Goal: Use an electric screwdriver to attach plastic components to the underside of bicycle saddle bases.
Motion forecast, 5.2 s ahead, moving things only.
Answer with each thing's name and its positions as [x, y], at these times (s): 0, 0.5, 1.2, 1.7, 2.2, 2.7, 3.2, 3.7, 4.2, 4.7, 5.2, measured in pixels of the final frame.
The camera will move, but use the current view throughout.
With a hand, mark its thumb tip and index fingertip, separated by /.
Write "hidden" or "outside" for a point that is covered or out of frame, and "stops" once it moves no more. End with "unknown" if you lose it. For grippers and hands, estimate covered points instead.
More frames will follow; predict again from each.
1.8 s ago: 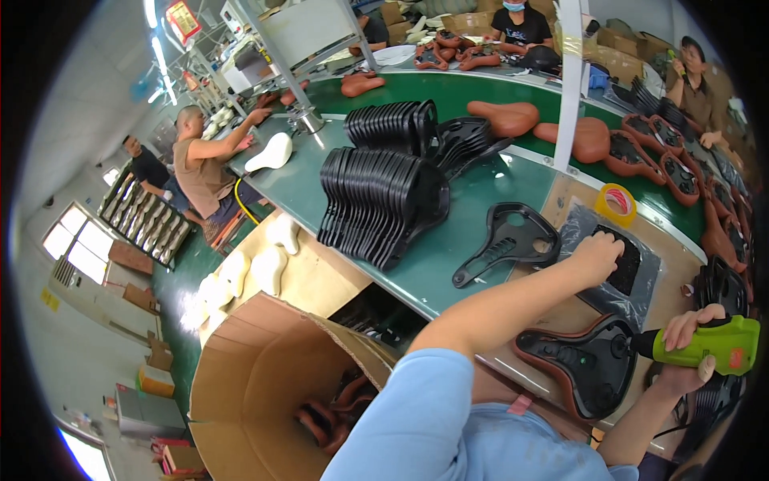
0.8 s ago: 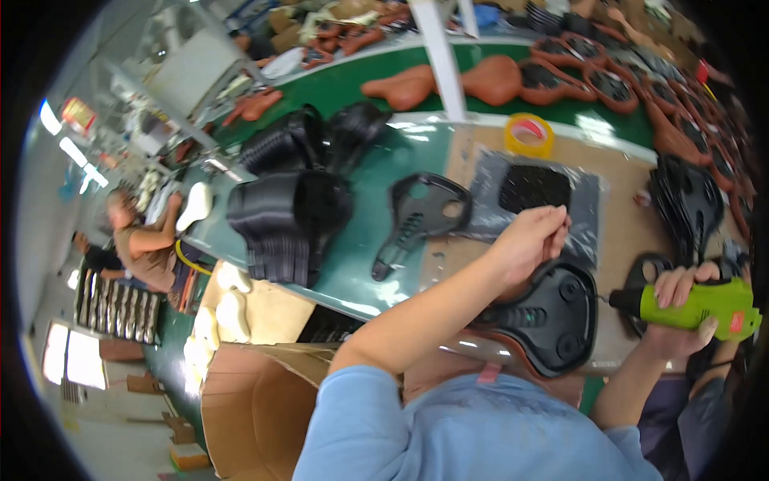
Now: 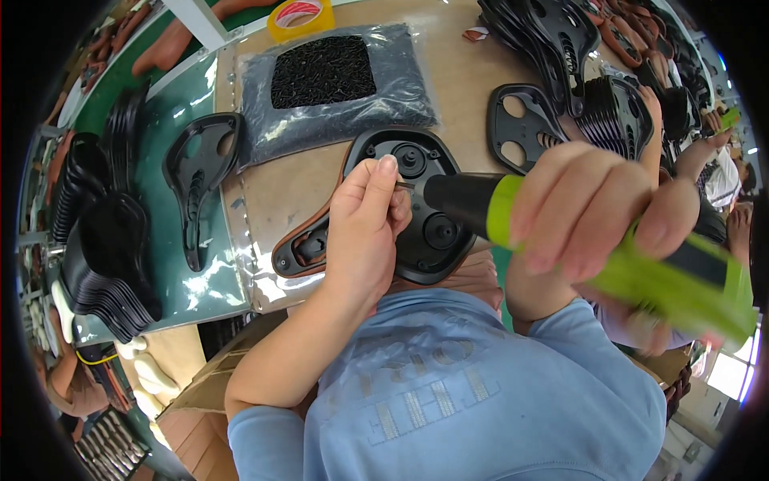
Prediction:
green electric screwdriver: [607, 247] [622, 128] [592, 89] [560, 69] [533, 45] [543, 117] [514, 145] [589, 132] [614, 153] [600, 207] [616, 183]
left hand: [383, 157]/[400, 185] [409, 215]/[418, 192] [415, 230]/[431, 202] [416, 229]/[431, 204] unknown
right hand: [634, 392]/[647, 266] [690, 189]/[623, 61] [566, 158]/[488, 62] [537, 138]/[461, 59] [550, 100]/[460, 63] [499, 186]/[461, 112] [487, 241]/[419, 128] [575, 169]/[513, 80] [663, 181]/[627, 99] [625, 272]/[627, 174] [651, 225]/[640, 147]

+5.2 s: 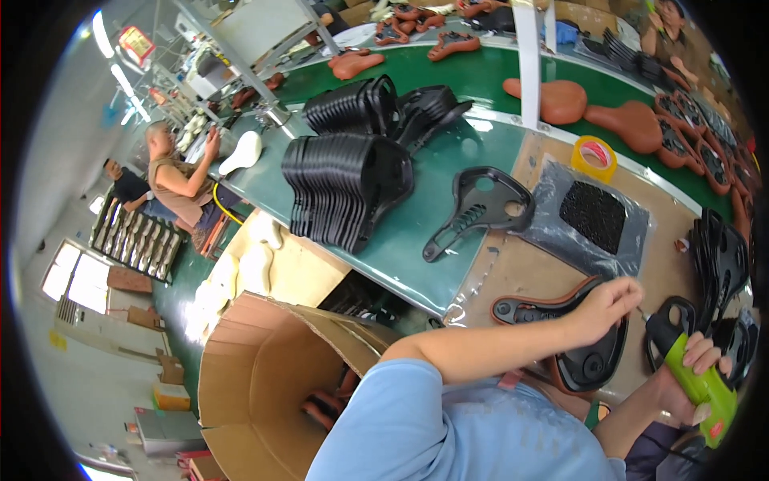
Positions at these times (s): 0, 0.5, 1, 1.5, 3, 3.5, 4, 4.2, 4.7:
green electric screwdriver: [697, 379] [710, 381] [693, 380] [684, 378] [714, 346] [707, 292] [689, 289] [675, 243] [663, 243]
brown saddle with black base: [580, 343] [580, 343] [580, 343] [580, 343] [581, 342] [579, 327] [573, 327] [571, 328] [582, 332]
left hand: [639, 299]/[638, 303] [586, 215]/[580, 207] [621, 258]/[618, 253] [625, 336]/[625, 335] [608, 339]/[608, 342] [598, 349]/[587, 347] [595, 361]/[585, 352] [593, 364]/[594, 356] [608, 349]/[605, 344]
right hand: [700, 413]/[720, 361] [701, 422]/[707, 346] [658, 418]/[663, 346] [656, 421]/[658, 364] [711, 390]/[728, 330] [687, 325]/[679, 254] [638, 350]/[632, 267] [658, 286]/[631, 230] [653, 265]/[625, 235]

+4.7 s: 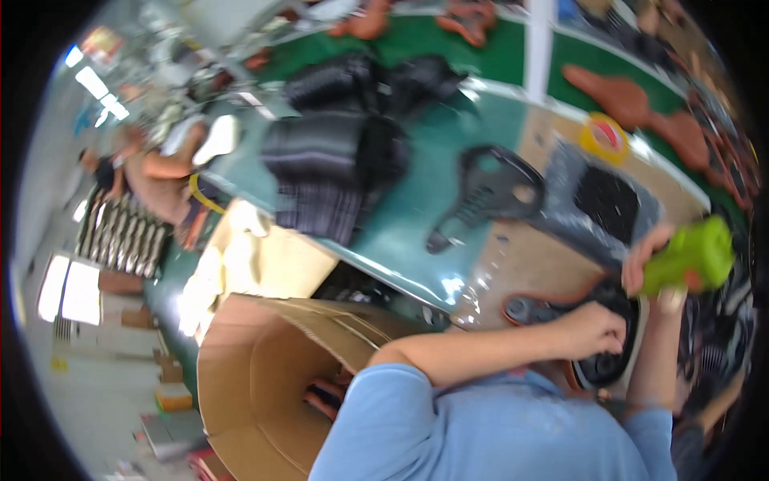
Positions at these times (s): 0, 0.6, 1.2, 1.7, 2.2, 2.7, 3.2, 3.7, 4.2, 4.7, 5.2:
green electric screwdriver: [685, 259] [717, 311] [709, 341] [704, 357] [709, 376] [670, 414] [656, 416] [635, 435] [636, 432] [650, 420] [713, 335]
brown saddle with black base: [591, 331] [590, 333] [590, 333] [590, 333] [586, 326] [583, 324] [583, 322] [584, 325] [588, 330] [592, 318] [514, 300]
left hand: [617, 350]/[613, 344] [620, 294]/[613, 311] [624, 294]/[617, 312] [625, 295]/[619, 313] [599, 294]/[598, 259] [593, 291]/[592, 262] [598, 290]/[593, 266] [598, 294]/[594, 271] [593, 300]/[586, 268] [598, 293]/[596, 260] [505, 256]/[502, 215]
right hand: [675, 283]/[645, 242] [742, 325]/[737, 283] [724, 356]/[727, 310] [718, 380]/[724, 328] unknown

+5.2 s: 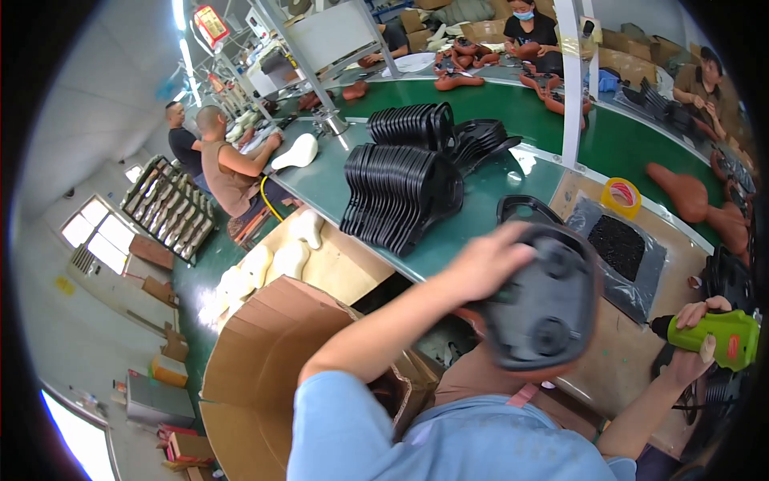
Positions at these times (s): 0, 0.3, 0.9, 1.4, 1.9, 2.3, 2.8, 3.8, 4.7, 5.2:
green electric screwdriver: [711, 335] [703, 343] [686, 344] [702, 341] [693, 336] [702, 340] [690, 330] [696, 345] [696, 344] [711, 319]
brown saddle with black base: [535, 301] [290, 351] hidden hidden hidden hidden hidden hidden hidden hidden
brown saddle with grey underside: [681, 192] [681, 192] [681, 192] [693, 201] [669, 201] [575, 331] [610, 351] stops
black plastic saddle cover: [525, 210] [525, 210] [525, 210] [525, 210] [525, 210] [525, 210] [534, 216] [582, 332] [614, 349] [614, 349]
left hand: [529, 252]/[531, 227] [276, 315]/[282, 313] [630, 174]/[626, 166] [670, 208]/[686, 183] [614, 184]/[631, 221] [528, 325]/[529, 333] [518, 245]/[533, 229] [540, 359]/[575, 344] [620, 278]/[625, 271] [623, 178]/[628, 169]
right hand: [708, 339]/[709, 299] [698, 343]/[698, 315] [660, 340]/[664, 317] [678, 347]/[684, 314] [671, 337]/[674, 312] [712, 341]/[702, 316] [675, 327]/[676, 310] [691, 345]/[691, 324] [663, 358]/[672, 312] [698, 343]/[689, 304]

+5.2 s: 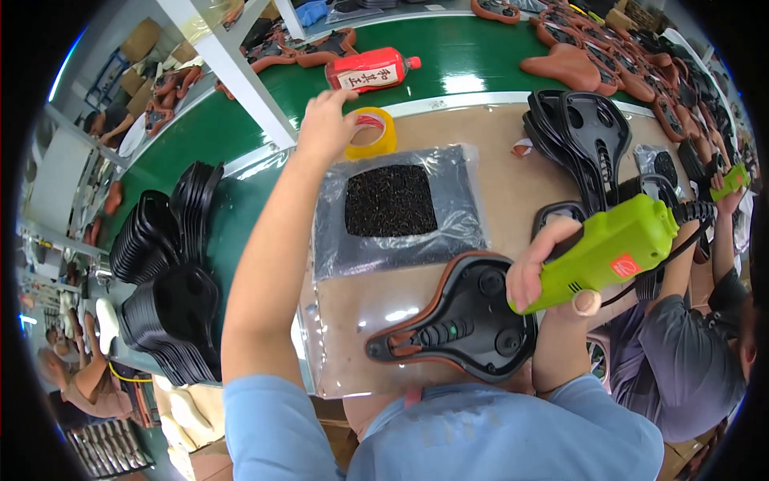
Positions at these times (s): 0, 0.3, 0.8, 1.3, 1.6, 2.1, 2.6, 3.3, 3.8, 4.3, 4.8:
green electric screwdriver: [595, 255] [586, 227] [576, 218] [578, 245] [576, 316] [560, 318] [572, 263] [556, 283] [549, 299] [511, 298] [358, 344]
red drink bottle: [370, 71] [385, 72] [322, 74] [262, 240] [250, 244] stops
left hand: [352, 111]/[354, 96] [371, 73]/[368, 40] [316, 87]/[297, 60] [259, 214]/[248, 196] [381, 200]/[369, 197] [383, 195]/[371, 192] [425, 295]/[424, 284] [428, 371]/[423, 358] [422, 364]/[416, 358] [403, 353]/[402, 348] [368, 336]/[382, 324]
right hand: [587, 310]/[540, 245] [606, 259]/[555, 233] [595, 236]/[546, 216] [597, 251]/[536, 218] [563, 364]/[523, 264] [547, 372]/[508, 268] [576, 276]/[547, 226] [628, 255]/[588, 203] [619, 294]/[581, 230] [610, 305]/[516, 225] [367, 373]/[307, 302]

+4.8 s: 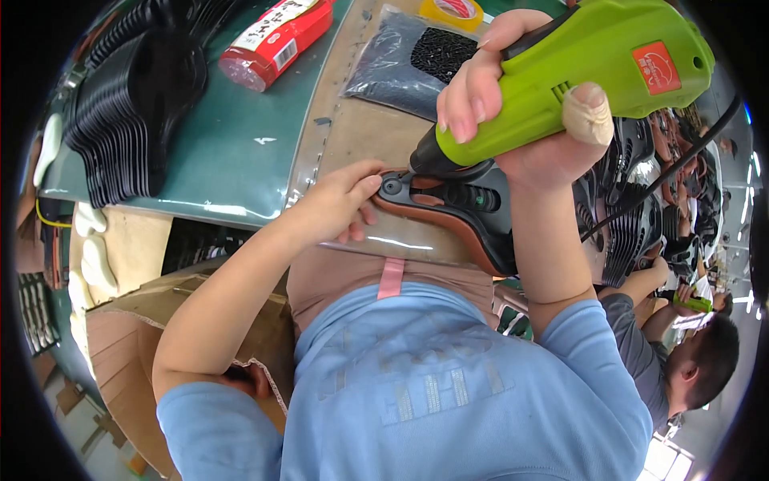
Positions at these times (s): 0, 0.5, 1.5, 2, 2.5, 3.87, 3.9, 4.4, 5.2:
green electric screwdriver: [571, 78] [527, 96] [671, 134] [626, 105] [623, 106] [618, 106] [616, 105] [623, 124] [657, 208]
left hand: [376, 179]/[388, 177] [384, 179]/[396, 183] [384, 130]/[396, 112] [495, 63]/[540, 47] [522, 86]/[538, 51] [508, 91]/[545, 74] [508, 91]/[545, 73] [492, 62]/[497, 31] [450, 52]/[439, 51]
right hand: [598, 100]/[472, 32] [456, 196]/[394, 98] [730, 211]/[683, 74] [588, 128]/[575, 68] [590, 120]/[577, 71] [579, 127]/[571, 76] [576, 124]/[568, 75] [595, 136]/[574, 93] [637, 218]/[626, 163]

